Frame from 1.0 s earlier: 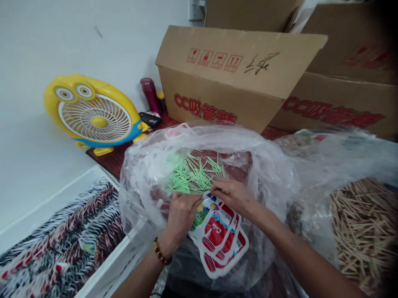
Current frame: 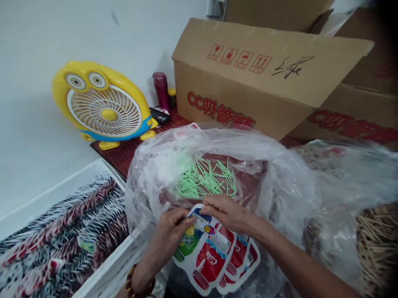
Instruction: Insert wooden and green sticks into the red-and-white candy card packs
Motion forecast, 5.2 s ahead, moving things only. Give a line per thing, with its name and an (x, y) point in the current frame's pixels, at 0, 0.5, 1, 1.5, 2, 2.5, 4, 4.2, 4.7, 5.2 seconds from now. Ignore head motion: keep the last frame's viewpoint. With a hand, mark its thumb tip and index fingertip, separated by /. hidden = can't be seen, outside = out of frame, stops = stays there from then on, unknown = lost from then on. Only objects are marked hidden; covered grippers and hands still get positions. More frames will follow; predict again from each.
red-and-white candy card pack: (204, 248) (204, 248) (203, 248) (201, 248) (205, 246) (205, 246) (211, 245) (210, 245) (230, 255) (267, 284)
bunch of green sticks: hidden hidden hidden (212, 178) (215, 173) hidden (220, 176) (222, 173) (250, 191) (297, 232)
left hand: (195, 217)/(192, 228) (192, 220)/(189, 233) (193, 220)/(188, 233) (193, 219)/(190, 232) (194, 219)/(190, 232) (196, 220)/(191, 232) (199, 220)/(197, 230) (197, 220)/(196, 228) (215, 224)/(214, 231) (249, 240)/(237, 250)
right hand: (201, 210)/(210, 217) (228, 164)/(229, 165) (215, 187)/(221, 178) (212, 181)/(210, 182) (212, 177)/(211, 175) unknown

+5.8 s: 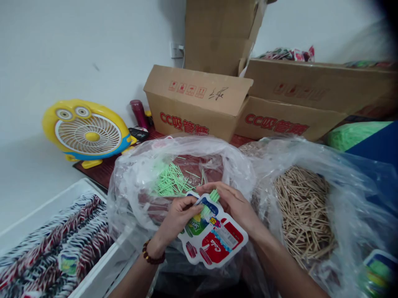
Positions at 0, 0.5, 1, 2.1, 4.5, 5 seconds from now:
red-and-white candy card pack: (213, 230) (200, 222) (180, 213) (243, 222) (259, 264) (266, 269)
single green stick: hidden (190, 183) (178, 171) hidden hidden hidden
left hand: (203, 206)/(203, 210) (187, 200)/(191, 204) (165, 200)/(171, 200) (236, 212)/(235, 209) (269, 250)/(256, 254) (274, 254)/(260, 260)
right hand: (216, 189)/(205, 188) (194, 188)/(194, 191) (183, 158)/(187, 164) (245, 205)/(246, 211) (288, 173)/(286, 173) (309, 234)/(300, 230)

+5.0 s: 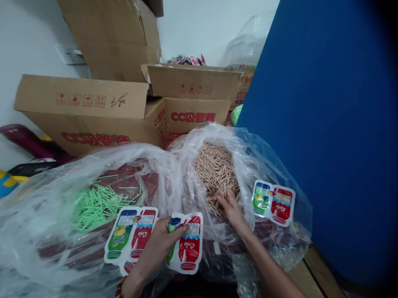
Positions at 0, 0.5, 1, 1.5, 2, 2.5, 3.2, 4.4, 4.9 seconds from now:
red-and-white candy card pack: (185, 243) (189, 244) (189, 243) (196, 236) (203, 238) (201, 234) (197, 221) (213, 213) (278, 205)
bunch of wooden sticks: (220, 195) (220, 198) (223, 188) (228, 188) (228, 193) (220, 197) (203, 210) (224, 205) (290, 201)
left hand: (190, 226)/(182, 237) (193, 228)/(186, 236) (194, 227)/(189, 236) (200, 220)/(197, 227) (207, 222)/(205, 228) (205, 221)/(203, 222) (201, 206)/(201, 210) (210, 203)/(205, 198) (209, 213)/(210, 209)
right hand: (219, 194)/(217, 194) (219, 197)/(216, 199) (222, 186)/(219, 191) (230, 182)/(228, 182) (231, 187)/(230, 186) (219, 193)/(217, 190) (208, 205)/(204, 191) (219, 211)/(217, 197) (285, 201)/(288, 201)

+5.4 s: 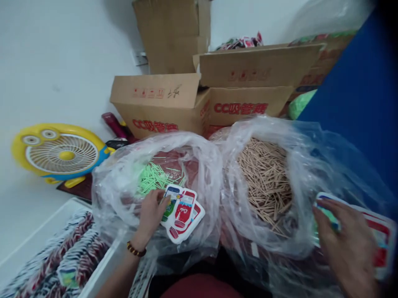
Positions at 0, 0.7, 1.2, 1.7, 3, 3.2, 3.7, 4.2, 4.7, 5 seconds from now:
red-and-white candy card pack: (178, 208) (176, 206) (172, 211) (167, 208) (160, 211) (160, 216) (165, 216) (173, 217) (175, 224) (176, 221)
bunch of green sticks: hidden hidden hidden hidden (173, 173) (174, 172) (178, 168) (177, 171) (180, 177) (185, 178)
left hand: (170, 196)/(166, 194) (164, 196)/(166, 199) (159, 197)/(161, 199) (156, 197)/(159, 198) (146, 201)/(148, 200) (148, 203)/(149, 203) (155, 201)/(156, 203) (163, 199)/(164, 203) (165, 200)/(168, 208) (168, 201)/(170, 210)
right hand: (316, 210)/(316, 202) (158, 172)/(159, 176) (142, 170)/(148, 170) (138, 169)/(140, 169) (171, 176)/(174, 178) (171, 176)/(172, 178) (172, 169)/(174, 171) (175, 168)/(178, 166) (177, 176)/(179, 175) (182, 177)/(184, 177)

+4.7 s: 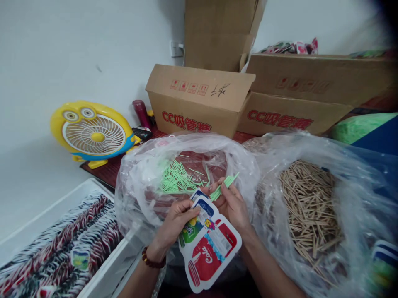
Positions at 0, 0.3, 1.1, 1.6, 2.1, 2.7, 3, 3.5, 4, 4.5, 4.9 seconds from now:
red-and-white candy card pack: (208, 238) (209, 235) (217, 234) (206, 215) (198, 204) (196, 199) (196, 197) (199, 203) (194, 208) (193, 210) (183, 205)
bunch of green sticks: (223, 187) (229, 189) (224, 197) (200, 192) (190, 192) (186, 190) (188, 188) (190, 193) (187, 199) (184, 200) (173, 196)
single green stick: hidden hidden hidden hidden hidden hidden hidden hidden hidden (184, 183) (184, 165)
left hand: (201, 209)/(201, 217) (202, 210)/(202, 220) (207, 208)/(207, 213) (195, 194)/(198, 199) (185, 187)/(189, 192) (190, 195)/(193, 191) (191, 195)/(192, 193) (192, 198)/(195, 199) (188, 202)/(192, 202) (187, 205)/(191, 202) (175, 201)/(179, 198)
right hand: (221, 185)/(220, 183) (226, 188)/(226, 187) (223, 195)/(219, 187) (205, 179)/(195, 178) (193, 180)/(185, 182) (194, 179)/(193, 184) (192, 173)/(197, 181) (192, 178)/(203, 185) (197, 188)/(193, 195) (189, 191)/(192, 196) (189, 158)/(190, 161)

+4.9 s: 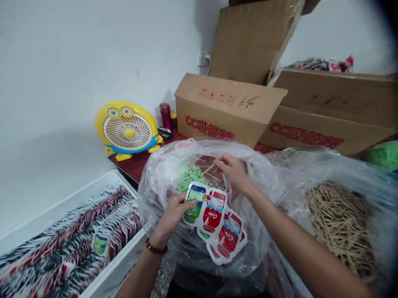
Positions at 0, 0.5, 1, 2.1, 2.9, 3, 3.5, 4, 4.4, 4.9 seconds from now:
red-and-white candy card pack: (205, 207) (213, 204) (253, 226) (296, 283) (296, 289) (289, 282) (281, 272) (283, 274) stops
bunch of green sticks: (196, 196) (204, 193) (243, 210) hidden hidden hidden hidden hidden hidden hidden
bunch of wooden sticks: hidden hidden hidden hidden hidden hidden (361, 252) (360, 248) (344, 258) hidden
left hand: (199, 202)/(200, 200) (211, 204)/(212, 197) (257, 220)/(252, 215) (301, 273)/(292, 273) (305, 279)/(292, 280) (298, 272)/(286, 274) (289, 261)/(278, 262) (292, 264)/(281, 265) (294, 265)/(283, 265) (292, 263)/(285, 263)
right hand: (214, 162)/(214, 166) (216, 194)/(216, 194) (263, 215)/(262, 217) (313, 269)/(316, 281) (343, 265)/(333, 248) (339, 257)/(331, 250) (357, 259)/(347, 259) (355, 255)/(345, 250) (342, 257)/(329, 252) unknown

